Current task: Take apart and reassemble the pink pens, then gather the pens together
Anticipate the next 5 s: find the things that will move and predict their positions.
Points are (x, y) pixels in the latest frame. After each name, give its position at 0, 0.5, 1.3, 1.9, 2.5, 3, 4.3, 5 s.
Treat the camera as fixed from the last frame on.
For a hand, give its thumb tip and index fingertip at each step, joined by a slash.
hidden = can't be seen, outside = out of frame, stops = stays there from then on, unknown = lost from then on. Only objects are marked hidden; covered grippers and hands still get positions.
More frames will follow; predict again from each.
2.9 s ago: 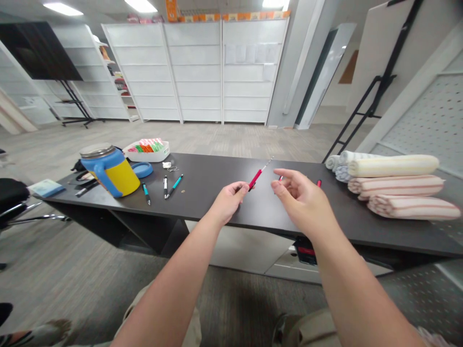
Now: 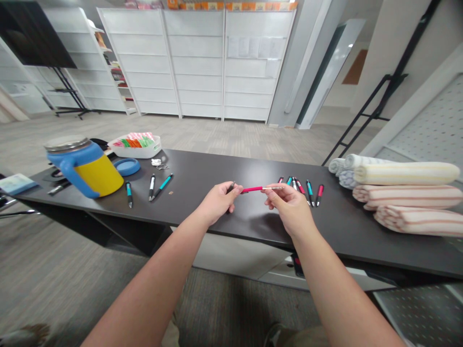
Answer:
pink pen with black grip: (252, 189) (253, 191) (252, 190) (266, 189) (251, 195) (250, 196) (252, 196) (246, 199)
left hand: (244, 186)/(240, 194) (245, 187)/(239, 194) (244, 184)/(241, 193) (234, 177)/(236, 182) (245, 184)/(245, 183) (251, 185)/(250, 188) (253, 188)/(252, 185) (230, 171)/(226, 175)
right hand: (266, 190)/(265, 190) (271, 187)/(269, 189) (260, 192)/(259, 188) (265, 188)/(265, 191) (251, 200)/(250, 199) (252, 199)/(248, 204) (252, 200)/(250, 199) (246, 204)/(245, 204)

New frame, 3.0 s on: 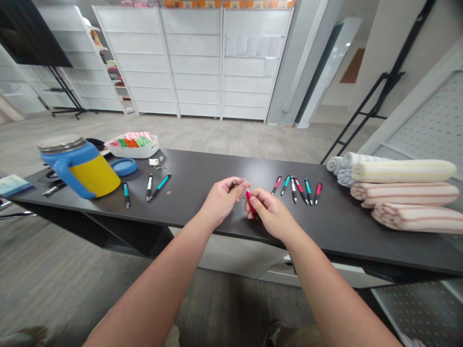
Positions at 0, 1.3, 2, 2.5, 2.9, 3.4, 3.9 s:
left hand: (249, 184)/(248, 187) (251, 187)/(250, 184) (228, 170)/(224, 174) (228, 170)/(223, 174) (237, 177)/(232, 178) (244, 184)/(241, 182) (243, 184)/(240, 182)
right hand: (250, 198)/(246, 203) (250, 200)/(248, 198) (244, 203)/(244, 203) (246, 202)/(246, 202) (247, 200)/(247, 200) (252, 195)/(248, 195) (248, 197)/(251, 193)

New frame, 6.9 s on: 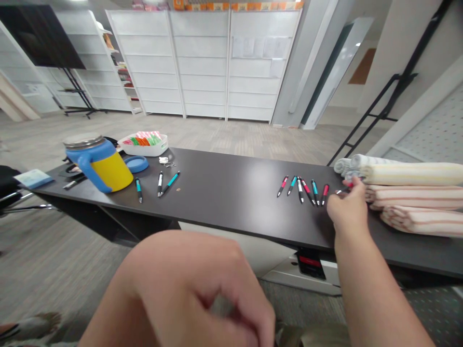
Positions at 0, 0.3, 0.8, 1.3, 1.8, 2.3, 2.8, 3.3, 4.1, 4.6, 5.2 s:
pink pen with black grip: (349, 186) (357, 186) (361, 185) (346, 193) (333, 200) stops
teal pen with black grip: (171, 181) (171, 181) (177, 180) (208, 176) (246, 199) (247, 195) (249, 198) stops
right hand: (330, 196)/(352, 179) (328, 189)/(368, 182) (327, 193)/(349, 189) (327, 195)/(331, 193) (260, 199)/(254, 198) (262, 199)/(262, 209) (261, 200)/(255, 207) (262, 200)/(257, 209) (262, 199)/(258, 208) (259, 202)/(256, 212) (257, 205)/(253, 211)

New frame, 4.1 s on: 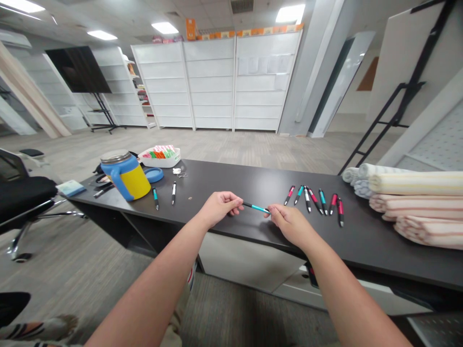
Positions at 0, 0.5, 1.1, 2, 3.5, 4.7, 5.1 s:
teal pen with black grip: (258, 208) (257, 208) (257, 207) (261, 209) (274, 218) (287, 213) (289, 196)
teal pen with black grip: (156, 198) (156, 198) (156, 198) hidden (276, 223) (277, 215) (277, 215)
white pen with black grip: (174, 192) (174, 192) (174, 192) hidden (265, 210) stops
thin rubber band: (181, 175) (181, 175) (181, 175) (181, 175) (181, 175) hidden (230, 189)
right hand: (269, 208)/(265, 217) (266, 211)/(263, 220) (264, 213)/(261, 219) (266, 211)/(267, 211) (263, 204)/(263, 211) (283, 196)/(282, 205) (296, 192)/(293, 195)

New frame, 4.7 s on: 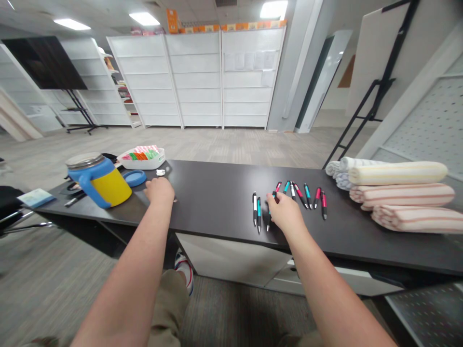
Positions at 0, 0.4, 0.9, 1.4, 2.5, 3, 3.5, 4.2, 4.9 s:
teal pen with black grip: (272, 210) (272, 194) (249, 207) (237, 204) stops
teal pen with black grip: (259, 213) (259, 213) (259, 213) (259, 213) (268, 208) (254, 207) (264, 192) (252, 205) (239, 209)
thin rubber band: hidden (215, 190) (242, 194) (232, 189) (242, 191) (241, 191) (242, 192) (240, 192) (237, 192)
left hand: (168, 184)/(166, 184) (210, 184)/(211, 188) (238, 190)/(234, 192) (238, 194)/(230, 188) (242, 196)/(237, 190) (242, 195)/(238, 190) (243, 196)/(238, 191) (242, 196)/(240, 189) (240, 197)/(241, 185)
right hand: (269, 193)/(268, 202) (279, 190)/(278, 192) (248, 210)/(244, 207) (255, 207)/(253, 197) (270, 207)/(271, 210) (257, 208)/(258, 212) (263, 198)/(265, 200) (251, 206)/(245, 202) (245, 209)/(237, 199)

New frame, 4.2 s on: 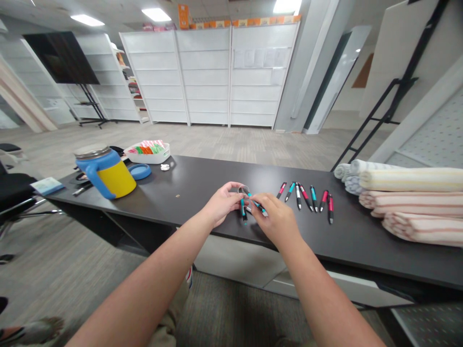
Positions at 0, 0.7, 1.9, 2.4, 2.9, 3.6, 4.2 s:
teal pen with black grip: (243, 205) (241, 204) (233, 203) (234, 199) (234, 202) (238, 197) (233, 199)
teal pen with black grip: (255, 202) (242, 206) (235, 202) (236, 197) (237, 198) (242, 195) (242, 197)
white pen with black grip: hidden hidden (253, 203) (261, 191) (274, 193) (261, 205) (262, 206)
thin rubber band: (244, 190) (241, 190) (234, 188) (233, 187) (235, 187) (234, 184) (232, 184)
left hand: (246, 195)/(243, 188) (244, 195)/(245, 183) (237, 192)/(236, 181) (237, 191)/(236, 183) (238, 191)/(239, 187) (238, 187)/(237, 183) (235, 190)/(236, 184)
right hand: (254, 205)/(248, 201) (248, 207)/(240, 197) (257, 206)/(258, 208) (266, 197)/(264, 199) (269, 192)/(267, 195) (246, 207)/(252, 210) (246, 209)/(253, 210)

